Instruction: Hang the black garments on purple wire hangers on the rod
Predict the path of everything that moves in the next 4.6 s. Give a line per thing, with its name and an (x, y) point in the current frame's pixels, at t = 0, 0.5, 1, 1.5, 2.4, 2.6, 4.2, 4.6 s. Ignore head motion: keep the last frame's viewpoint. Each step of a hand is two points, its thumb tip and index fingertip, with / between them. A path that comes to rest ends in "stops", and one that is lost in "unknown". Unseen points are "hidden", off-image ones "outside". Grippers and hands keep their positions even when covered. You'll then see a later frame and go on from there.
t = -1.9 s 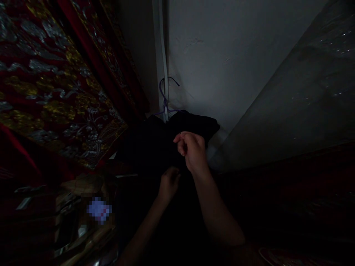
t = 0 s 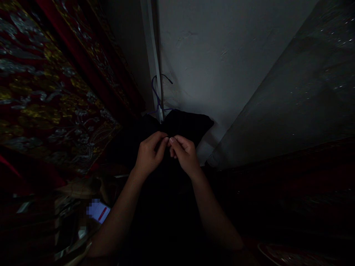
black garment: (165, 181) (159, 180) (164, 190) (170, 212) (169, 201) (168, 202) (171, 187) (172, 190)
purple wire hanger: (160, 110) (160, 110) (160, 110) (160, 110) (160, 110) (165, 120) (159, 112) (125, 121)
left hand: (167, 140)/(169, 141) (108, 122)/(110, 124) unknown
right hand: (171, 138)/(169, 147) (162, 156)/(165, 163) (169, 169)/(172, 177) (166, 166)/(162, 166) (181, 141)/(182, 144) (180, 144)/(179, 145) (217, 119)/(200, 117) (217, 128)/(185, 140)

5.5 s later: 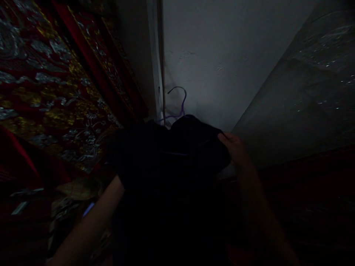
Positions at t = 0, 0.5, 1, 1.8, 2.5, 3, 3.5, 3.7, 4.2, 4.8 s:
black garment: (169, 188) (166, 178) (165, 184) (159, 186) (163, 183) (164, 187) (161, 186) (158, 184) (162, 198) (167, 212)
purple wire hanger: (180, 118) (172, 104) (165, 120) stops
right hand: (216, 135)/(213, 137) (206, 124)/(203, 126) (203, 135)/(201, 137) (158, 180)/(154, 181) (165, 179)/(163, 189) (166, 131)/(162, 139) (164, 138)/(161, 146) (163, 151)/(162, 158) (171, 165)/(170, 174) (173, 157)/(164, 151)

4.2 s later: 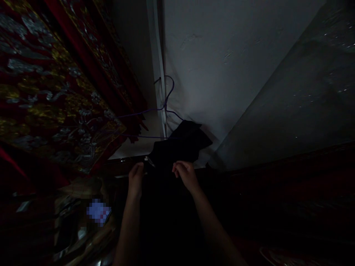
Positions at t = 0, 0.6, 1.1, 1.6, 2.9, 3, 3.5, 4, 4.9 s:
black garment: (166, 196) (173, 211) (165, 205) (174, 205) (180, 187) (180, 188) (162, 213) (159, 183) (167, 182)
purple wire hanger: (164, 118) (164, 118) (164, 118) (181, 120) (188, 98) (189, 98) (142, 172) (153, 104) (162, 112)
left hand: (143, 162)/(142, 165) (166, 175)/(168, 172) (134, 170)/(137, 171) (147, 137)/(151, 130) (130, 120)/(129, 112) (136, 123)/(138, 118) (148, 178)/(153, 178) (118, 139)/(118, 133) (164, 177)/(153, 168)
right hand: (174, 163)/(174, 171) (177, 154)/(167, 149) (181, 138)/(183, 143) (193, 144)/(189, 142) unknown

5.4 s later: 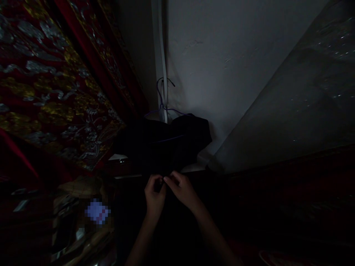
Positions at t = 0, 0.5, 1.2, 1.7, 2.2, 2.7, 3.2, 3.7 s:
black garment: (166, 181) (165, 184) (168, 183) (160, 178) (165, 190) (173, 218) (169, 203) (165, 203)
left hand: (165, 181)/(164, 179) (164, 179)/(165, 182) (165, 135)/(168, 134) (118, 128)/(118, 128) (145, 169)/(146, 172) (168, 169)/(171, 168) (152, 185)/(153, 179) (121, 155)/(125, 152)
right hand: (165, 178)/(169, 183) (168, 154)/(169, 161) (171, 130)/(173, 139) (167, 153)/(170, 159) (181, 164)/(182, 171) (168, 176)/(164, 168) (177, 131)/(172, 126) (182, 141)/(182, 145)

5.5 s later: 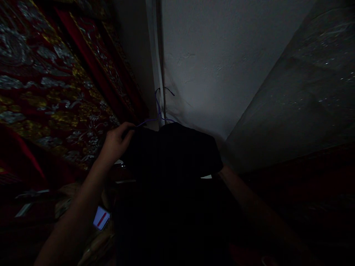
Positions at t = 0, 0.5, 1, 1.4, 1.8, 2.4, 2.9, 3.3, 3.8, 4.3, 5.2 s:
black garment: (169, 192) (171, 193) (169, 181) (158, 207) (144, 209) (170, 181) (168, 189) (157, 187) (159, 186) (163, 186) (165, 186)
purple wire hanger: (162, 120) (159, 119) (136, 116) (147, 166) (145, 154) (183, 105) (166, 121) stops
left hand: (132, 131)/(135, 128) (140, 130)/(146, 124) (128, 131)/(128, 127) (159, 149)/(154, 142) (174, 149)/(170, 138) (118, 151)/(134, 148) (143, 174)/(136, 169) (151, 182)/(149, 178) (155, 184)/(155, 182) (155, 187)/(154, 181) (160, 157)/(160, 148)

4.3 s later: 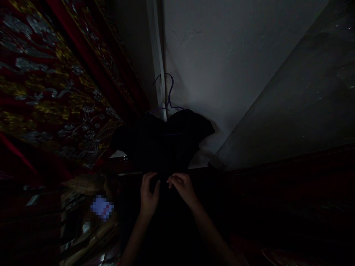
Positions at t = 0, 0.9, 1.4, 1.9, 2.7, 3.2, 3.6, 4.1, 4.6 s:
black garment: (165, 181) (168, 183) (167, 182) (164, 183) (175, 203) (168, 199) (171, 198) (179, 189) (176, 182)
purple wire hanger: (169, 111) (169, 111) (169, 111) (169, 111) (169, 111) (169, 111) (176, 117) (171, 115) (168, 111)
left hand: (157, 181)/(155, 176) (162, 152)/(161, 142) (150, 129)/(152, 130) (135, 155)/(135, 155) (167, 185)/(171, 178) (132, 158)/(132, 162) (142, 132)/(148, 121) (133, 125)/(135, 122) (141, 124)/(144, 122)
right hand: (170, 178)/(168, 183) (170, 139)/(166, 146) (168, 145)/(168, 153) (170, 168)/(169, 175) (181, 141)/(171, 131) (189, 138)/(189, 142) (193, 145)/(191, 141) (220, 128)/(222, 130) unknown

